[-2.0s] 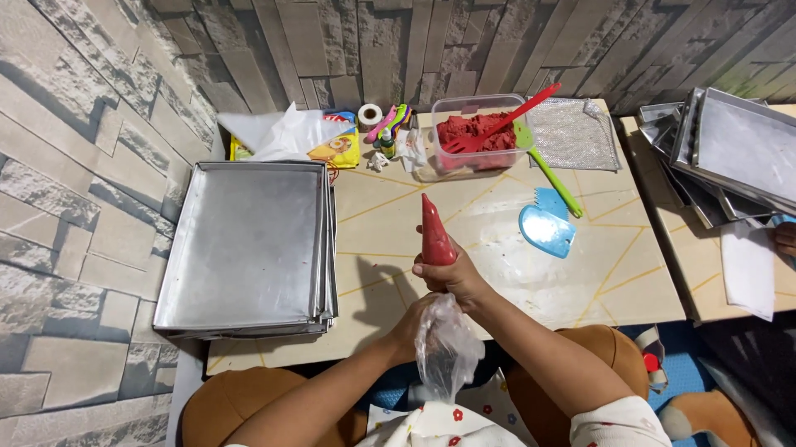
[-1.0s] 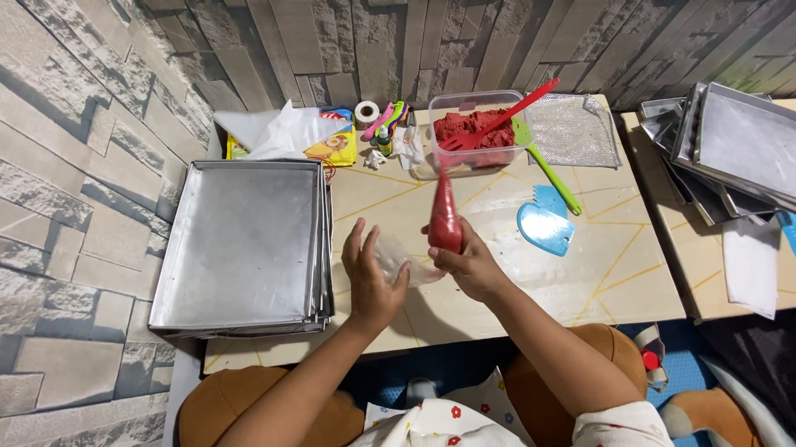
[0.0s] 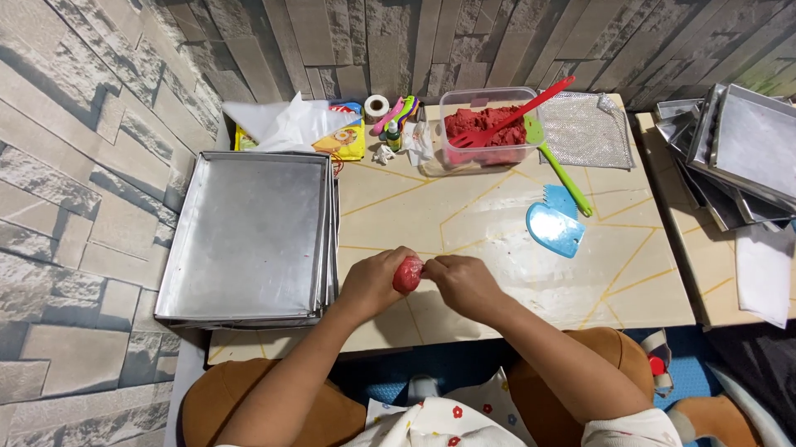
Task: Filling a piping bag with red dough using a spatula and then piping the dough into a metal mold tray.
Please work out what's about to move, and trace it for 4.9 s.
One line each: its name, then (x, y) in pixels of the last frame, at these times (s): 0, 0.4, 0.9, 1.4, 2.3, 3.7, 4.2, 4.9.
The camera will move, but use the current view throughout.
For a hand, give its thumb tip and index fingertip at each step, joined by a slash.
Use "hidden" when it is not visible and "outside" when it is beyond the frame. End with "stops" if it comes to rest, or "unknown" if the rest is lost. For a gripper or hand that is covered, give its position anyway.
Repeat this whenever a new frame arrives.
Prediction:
piping bag with red dough: (407, 274) (406, 272) (403, 278) (411, 274) (416, 281) (420, 290) (417, 260) (421, 278)
left hand: (408, 291)/(415, 260) (394, 270)/(410, 251) (420, 310)/(410, 270) (405, 288)/(414, 254) (424, 302)/(418, 267) (419, 298)/(437, 279) (428, 272)/(424, 241) (413, 270)/(418, 269)
right hand: (426, 272)/(433, 278) (417, 266)/(423, 285) (425, 277)/(421, 271) (426, 273)/(423, 279) (430, 270)/(433, 279) (433, 261)/(434, 275) (438, 245)/(440, 260) (424, 285)/(411, 262)

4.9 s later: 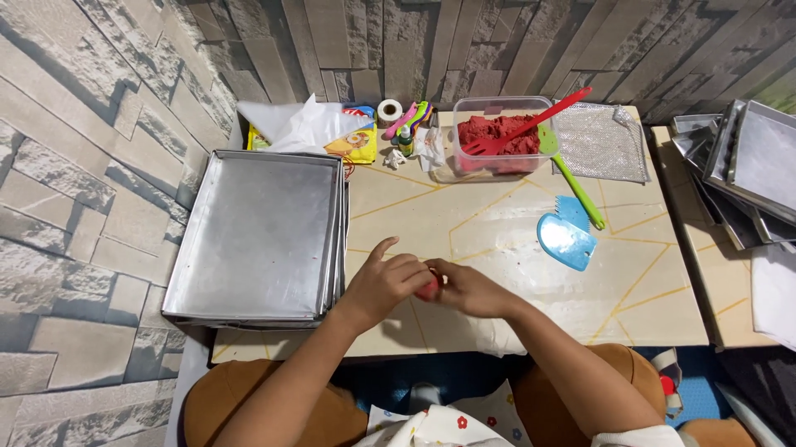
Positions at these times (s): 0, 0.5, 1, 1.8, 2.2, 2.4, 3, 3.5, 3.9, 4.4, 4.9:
piping bag with red dough: (428, 286) (445, 258) (451, 254) (441, 266) (471, 241) (527, 221) (561, 212) (454, 262) (451, 271) (488, 237) (520, 218)
rectangular metal baking tray: (254, 233) (254, 233) (254, 233) (284, 240) (282, 233) (311, 207) (444, 256) stops
left hand: (420, 276)/(426, 276) (320, 218)/(312, 193) (213, 232)/(192, 211) (218, 239)/(204, 219) (202, 230)/(198, 215) (232, 222)/(221, 200) (394, 260)/(378, 236) (414, 247)/(419, 228) (420, 247)/(422, 242) (459, 167)/(456, 163) (459, 160)/(472, 141)
right hand: (431, 293)/(418, 268) (423, 276)/(430, 272) (433, 267)/(437, 268) (420, 278)/(432, 278) (453, 250)/(461, 256) (517, 220)/(499, 222) (533, 221)/(540, 216) (444, 290)/(455, 275) (445, 295)/(453, 276) (477, 262)/(487, 246) (500, 247)/(507, 216)

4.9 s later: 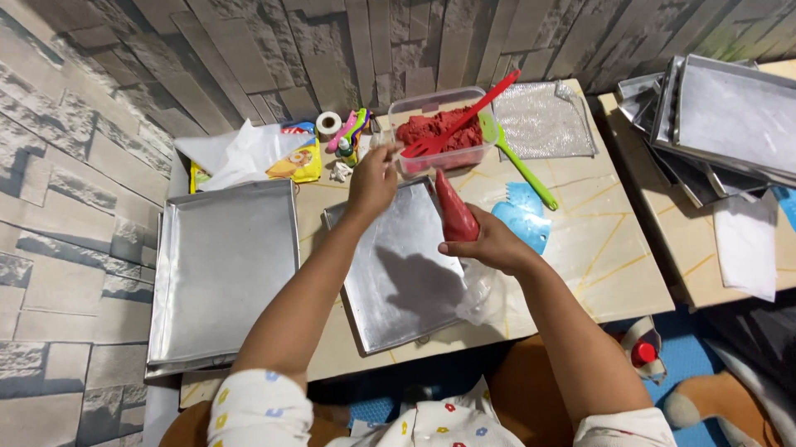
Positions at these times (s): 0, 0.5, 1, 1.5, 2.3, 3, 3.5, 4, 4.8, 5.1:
piping bag with red dough: (456, 219) (454, 215) (458, 216) (361, 293) (364, 294) (364, 293) (366, 293) (372, 297) (401, 291) (408, 289)
rectangular metal baking tray: (403, 263) (397, 262) (426, 266) (428, 264) (428, 264) (428, 264) (429, 261) (444, 272) stops
left hand: (393, 168)/(402, 146) (366, 339)/(369, 310) (412, 342)/(415, 313) (384, 294)/(369, 277) (383, 297)/(374, 283) (383, 301)/(373, 285) (388, 308)/(372, 284) (396, 316)/(382, 298) (401, 326)/(407, 336) (403, 331)/(404, 319)
right hand: (439, 252)/(446, 218) (440, 242)/(445, 217) (442, 221)/(444, 216) (376, 277)/(369, 290) (432, 192)/(431, 187) (452, 129)/(449, 129) (462, 206)/(449, 194) (428, 242)/(427, 228) (387, 256)/(389, 269) (388, 261)/(401, 273)

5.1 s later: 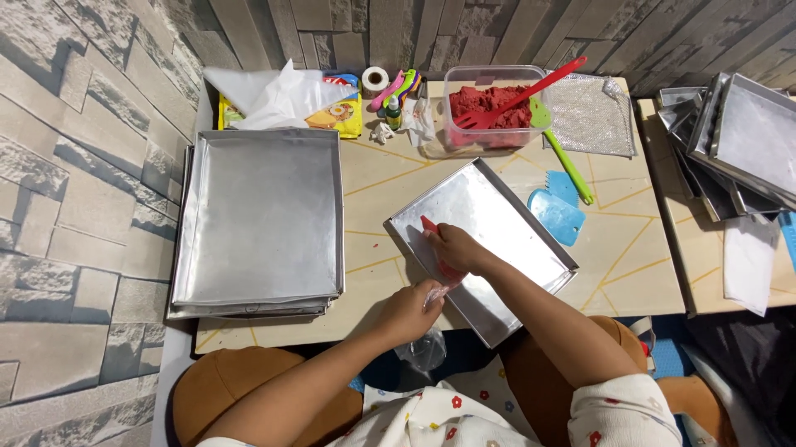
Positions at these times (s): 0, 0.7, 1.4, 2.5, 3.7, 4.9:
piping bag with red dough: (445, 261) (437, 261) (437, 267) (445, 277) (455, 289) (454, 274)
left hand: (443, 301)/(439, 290) (437, 292)/(429, 290) (439, 293)/(431, 295) (448, 305)/(439, 307) (460, 319)/(449, 322) (467, 315)/(454, 318)
right hand: (426, 231)/(433, 245) (412, 234)/(425, 242) (412, 239)/(425, 247) (421, 249)/(431, 260) (432, 262)/(438, 272) (435, 249)/(435, 263)

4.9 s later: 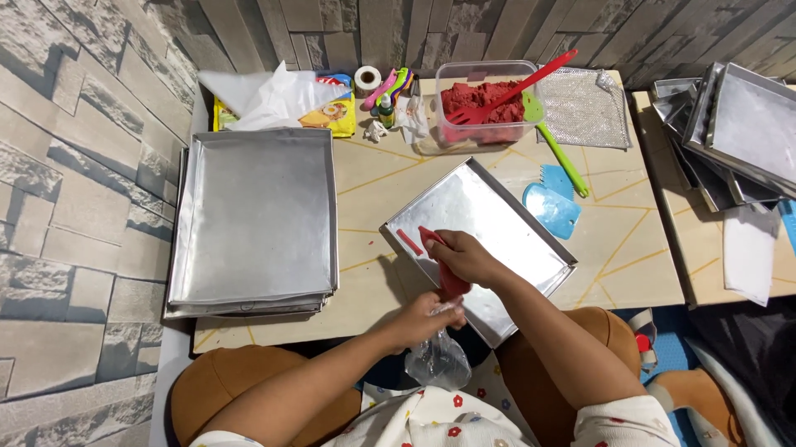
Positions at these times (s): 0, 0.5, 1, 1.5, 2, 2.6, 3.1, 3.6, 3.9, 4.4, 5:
piping bag with red dough: (449, 269) (435, 237) (423, 238) (415, 236) (413, 229) (433, 238) (437, 238) (436, 243) (439, 247) (443, 256) (442, 247)
left hand: (462, 310)/(449, 313) (427, 261)/(429, 266) (402, 246)/(414, 250) (397, 241)/(415, 244) (397, 237)/(404, 255) (422, 275)/(423, 296) (423, 280)/(426, 294) (426, 283)/(427, 297) (433, 290)/(430, 306) (437, 291)/(430, 310) (440, 285)/(436, 307)
right hand: (430, 245)/(430, 259) (441, 267)/(425, 218) (422, 254)/(408, 237) (423, 252)/(416, 235) (433, 211)/(411, 204) (424, 228)/(424, 239) (428, 227)/(428, 236) (421, 230)/(419, 231) (438, 220)/(429, 232) (442, 216)/(433, 230) (434, 230)/(432, 229)

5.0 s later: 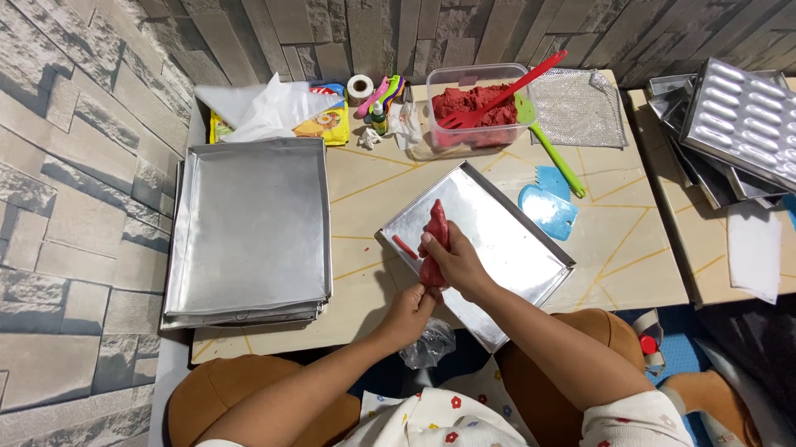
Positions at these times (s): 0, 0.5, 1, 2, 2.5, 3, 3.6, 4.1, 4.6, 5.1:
piping bag with red dough: (434, 252) (450, 257) (442, 263) (441, 264) (443, 269) (448, 276) (453, 281) (457, 286) (460, 289) (461, 282)
left hand: (434, 290)/(430, 313) (453, 308)/(450, 316) (444, 301)/(440, 295) (450, 297)/(445, 305) (451, 301)/(447, 309) (452, 306)/(451, 314) (461, 309)/(457, 317) (466, 319)/(458, 327) (470, 321)/(462, 330) (470, 320)/(466, 333)
right hand: (426, 235)/(425, 234) (426, 230)/(440, 242) (420, 240)/(429, 248) (420, 241)/(430, 248) (424, 245)/(432, 252) (425, 249)/(433, 258) (433, 256)/(436, 264) (438, 261)/(439, 266) (440, 262)/(441, 268) (438, 267)/(444, 264)

